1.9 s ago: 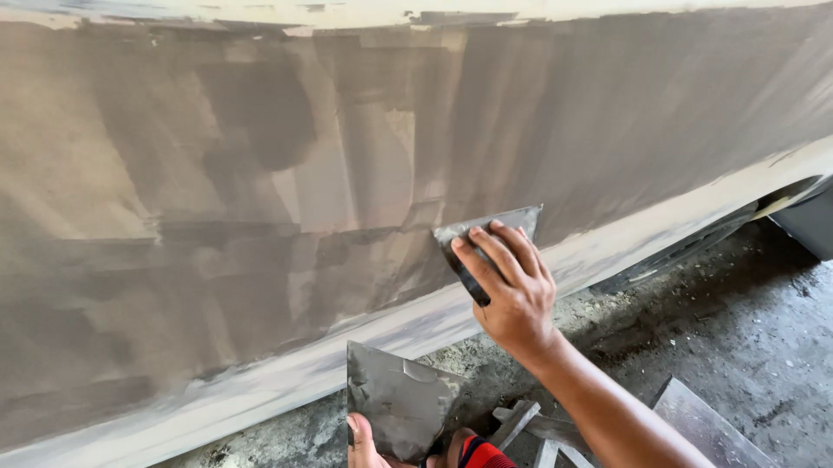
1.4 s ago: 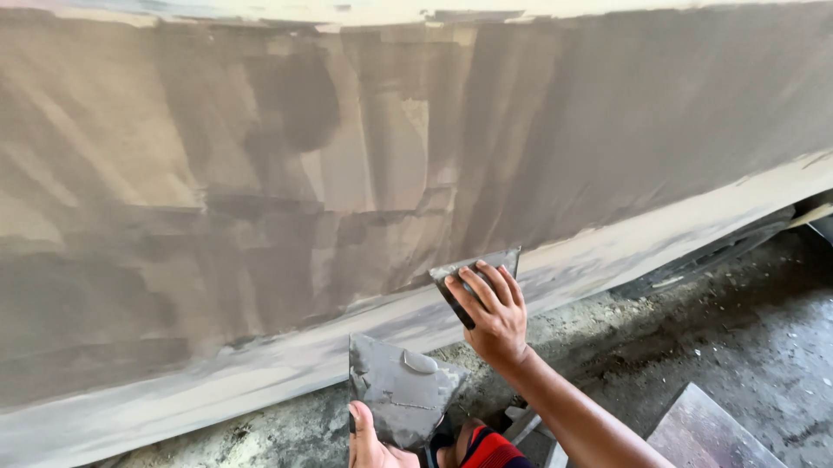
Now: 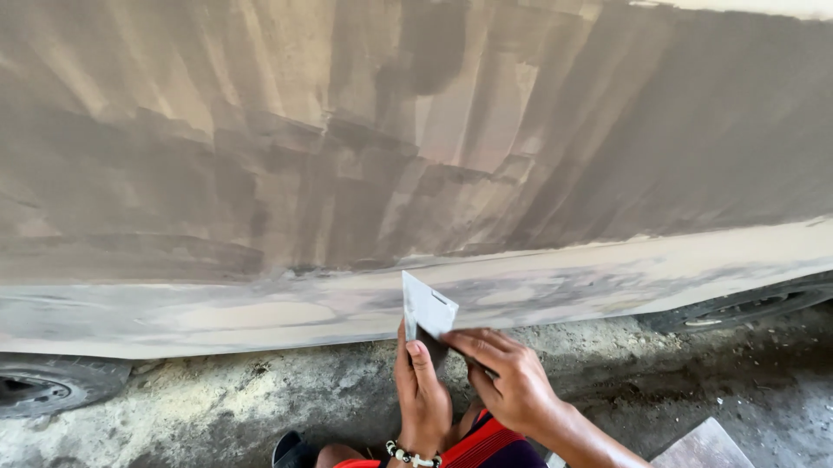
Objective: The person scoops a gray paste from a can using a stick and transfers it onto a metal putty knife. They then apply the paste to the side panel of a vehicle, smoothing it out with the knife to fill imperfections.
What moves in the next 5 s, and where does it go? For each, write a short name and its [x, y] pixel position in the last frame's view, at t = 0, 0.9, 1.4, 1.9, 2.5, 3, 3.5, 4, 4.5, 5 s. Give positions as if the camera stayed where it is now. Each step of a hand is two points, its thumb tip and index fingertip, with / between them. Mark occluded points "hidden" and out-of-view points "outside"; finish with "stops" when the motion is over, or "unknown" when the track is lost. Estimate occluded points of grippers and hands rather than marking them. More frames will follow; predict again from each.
metal putty knife with black grip: [435, 348] [578, 56] [579, 74] [546, 149] [503, 231] [484, 281] [563, 238] [637, 72] [584, 162] [529, 244]
metal putty knife with gray paste: [426, 312] [427, 328] [428, 325] [428, 328] [418, 338] [406, 357] [413, 356] [421, 355] [428, 338] [424, 344]
left hand: [409, 342]/[417, 307] [391, 343]/[403, 330] [391, 341]/[407, 326] [390, 343]/[403, 337] [381, 351]/[395, 346] [364, 379]/[376, 367] [370, 370]/[384, 353] [390, 377]/[388, 369] [382, 350]/[400, 335] [383, 356]/[395, 344]
right hand: [474, 367]/[449, 336] [608, 77]/[572, 48] [577, 91]/[555, 61] [526, 164]/[517, 137] [489, 250]/[480, 224] [484, 306]/[465, 278] [562, 256]/[546, 235] [635, 89]/[614, 65] [567, 181]/[554, 156] [516, 265]/[506, 237]

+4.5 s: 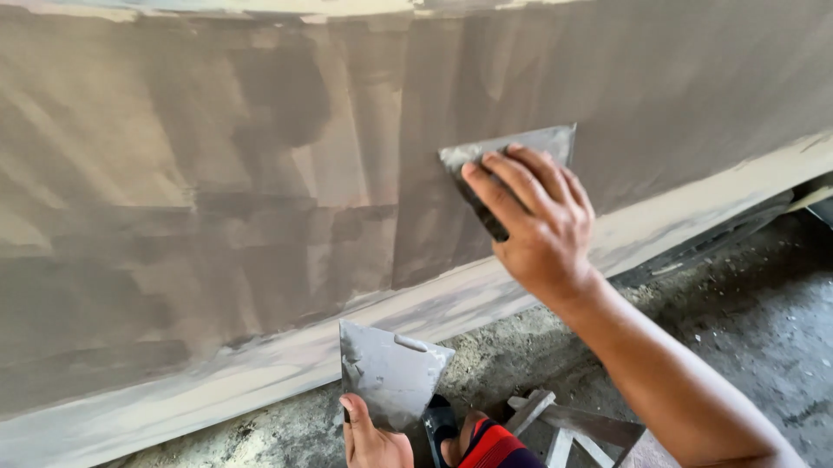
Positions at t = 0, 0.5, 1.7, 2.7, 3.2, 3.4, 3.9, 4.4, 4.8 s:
metal putty knife with black grip: [505, 169] [473, 255] [478, 66] [449, 270] [448, 323] [454, 341] [452, 396] [450, 382] [448, 363]
metal putty knife with gray paste: [389, 372] [389, 375] [390, 376] [377, 378] [355, 390] [363, 398] [363, 391] [386, 389] [407, 387]
left hand: [339, 400]/[361, 373] [344, 402]/[360, 380] [341, 404]/[361, 383] [329, 402]/[350, 386] [315, 421]/[337, 398] [315, 421]/[340, 396] [309, 409]/[332, 393] [367, 428]/[369, 381] [415, 410]/[398, 370]
right hand: [493, 191]/[472, 168] [464, 279]/[448, 254] [480, 94]/[442, 62] [444, 288]/[421, 265] [458, 331]/[449, 313] [473, 346]/[468, 334] [472, 405]/[454, 372] [468, 377]/[455, 346] [460, 354]/[448, 326]

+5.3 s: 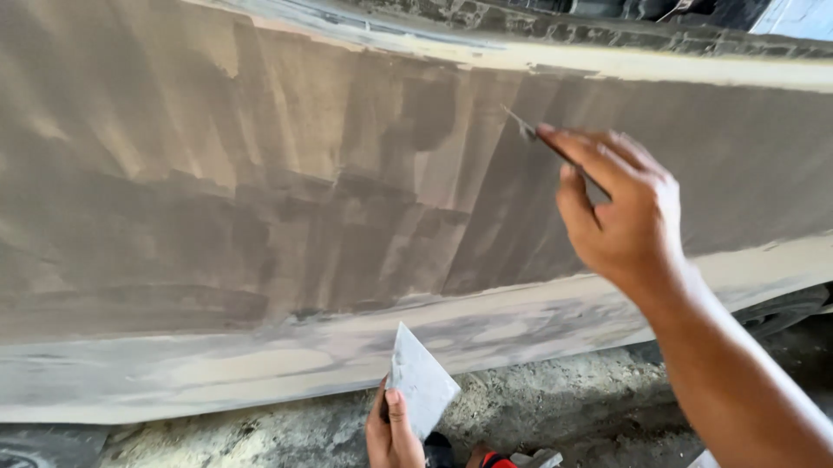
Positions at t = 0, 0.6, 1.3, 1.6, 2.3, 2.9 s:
metal putty knife with black grip: [547, 143] [492, 95] [509, 120] [495, 154] [462, 238] [446, 291]
metal putty knife with gray paste: [419, 381] [434, 362] [428, 358] [420, 362] [398, 373] [374, 402]
left hand: [390, 387]/[395, 369] [392, 368]/[404, 361] [387, 362]/[400, 360] [376, 364]/[390, 365] [355, 376]/[376, 366] [342, 432]/[332, 414]
right hand: [568, 161]/[553, 137] [510, 115]/[482, 85] [498, 137]/[489, 115] [489, 174]/[472, 141] [454, 253]/[442, 229] [434, 312]/[426, 287]

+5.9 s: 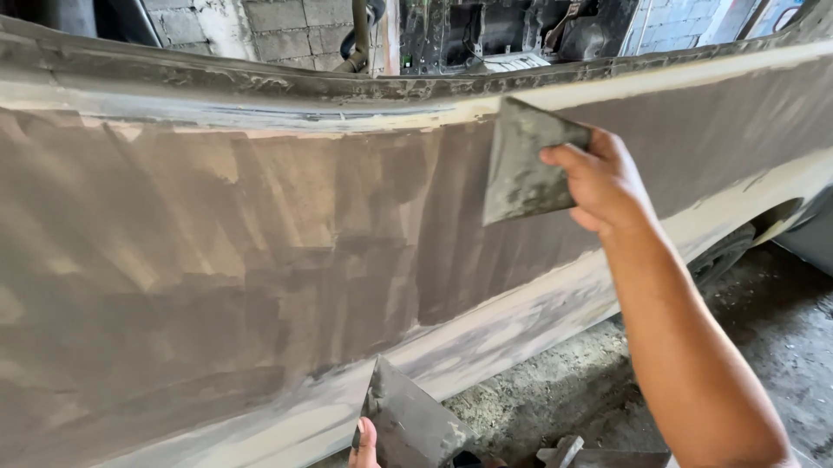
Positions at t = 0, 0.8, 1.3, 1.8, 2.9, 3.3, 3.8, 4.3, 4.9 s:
metal putty knife with black grip: [531, 161] [482, 184] [426, 164] [428, 173] [423, 292] [422, 329] [445, 383] [456, 421] [458, 450]
metal putty knife with gray paste: [407, 419] [400, 415] [401, 420] [399, 416] [392, 435] [386, 450] outside [378, 440] [404, 443]
left hand: [365, 442]/[366, 437] [347, 417]/[370, 392] [347, 421]/[369, 398] [350, 417]/[369, 399] [343, 442]/[361, 425] [336, 458]/[351, 444] outside/[336, 461] [351, 454]/[372, 462] [391, 466]/[393, 433]
right hand: [547, 154]/[547, 139] [489, 191]/[463, 164] [447, 182]/[415, 158] [429, 191]/[400, 164] [413, 307]/[400, 287] [418, 351]/[401, 327] [446, 395]/[429, 373] [473, 428]/[463, 400] [469, 442]/[456, 417]

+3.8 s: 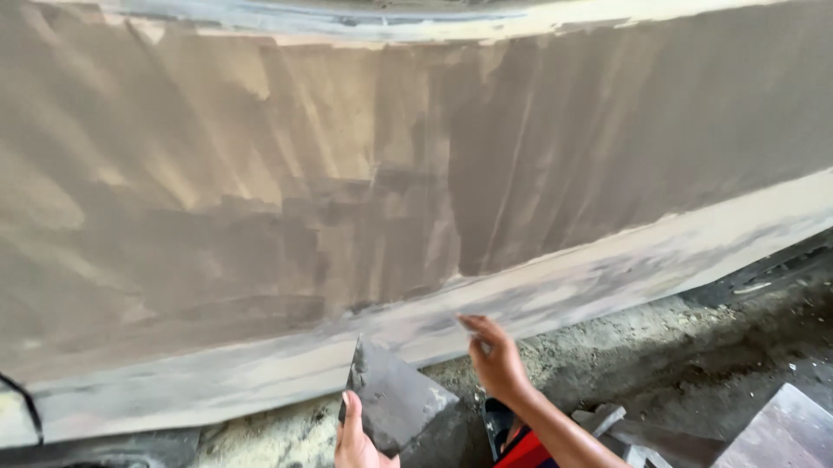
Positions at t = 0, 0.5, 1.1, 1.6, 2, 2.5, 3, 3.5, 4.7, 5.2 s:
metal putty knife with black grip: [474, 330] [478, 367] [475, 393] [512, 233] [455, 83] [444, 88] [447, 202] [505, 101] [523, 112] [489, 87]
metal putty knife with gray paste: [393, 395] [400, 367] [424, 375] [430, 374] [416, 361] [416, 356] [403, 362] [408, 363] [409, 364] [401, 364]
left hand: [346, 391]/[358, 376] [373, 374]/[391, 385] [409, 392]/[415, 364] [416, 389]/[416, 371] [400, 376]/[399, 360] [398, 370]/[395, 356] [383, 374]/[390, 355] [389, 374]/[398, 370] [387, 372]/[398, 387] [380, 375]/[393, 389]
right hand: [472, 341]/[459, 318] [494, 377]/[489, 349] [488, 389]/[479, 363] [526, 243]/[522, 212] [482, 106]/[448, 75] [454, 107]/[431, 79] [451, 221]/[421, 187] [493, 112]/[472, 89] [541, 125]/[516, 98] [492, 100]/[469, 77]

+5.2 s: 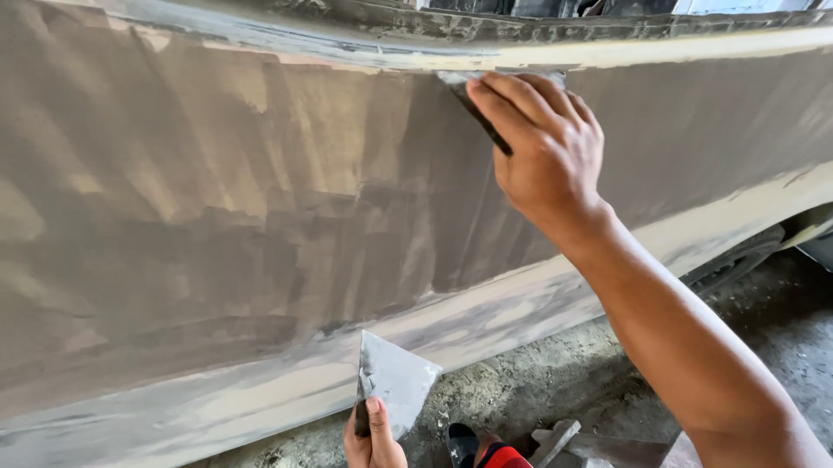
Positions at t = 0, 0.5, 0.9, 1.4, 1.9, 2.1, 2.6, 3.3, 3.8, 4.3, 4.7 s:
metal putty knife with black grip: [495, 99] [486, 92] [473, 167] [450, 233] [438, 275] [434, 279] [441, 347] [452, 423] [651, 112] [525, 127] [698, 101]
metal putty knife with gray paste: [392, 383] [396, 370] [398, 360] [389, 369] [377, 378] [373, 384] [365, 398] [365, 372] [368, 387] [375, 383] [366, 391]
left hand: [371, 397]/[384, 411] [367, 383]/[377, 385] [371, 373]/[386, 397] [360, 384]/[375, 392] [347, 393]/[362, 406] [341, 402]/[354, 424] [335, 409]/[354, 405] [336, 382]/[352, 388] [331, 391]/[335, 384] [338, 385]/[340, 380] [330, 391]/[332, 380]
right hand: [497, 111]/[477, 89] [488, 115]/[460, 82] [459, 183]/[439, 156] [437, 249]/[420, 225] [429, 291]/[413, 271] [423, 295]/[411, 275] [460, 344]/[452, 328] [465, 422]/[454, 404] [671, 100]/[710, 78] [532, 108]/[576, 79] [724, 85]/[740, 69]

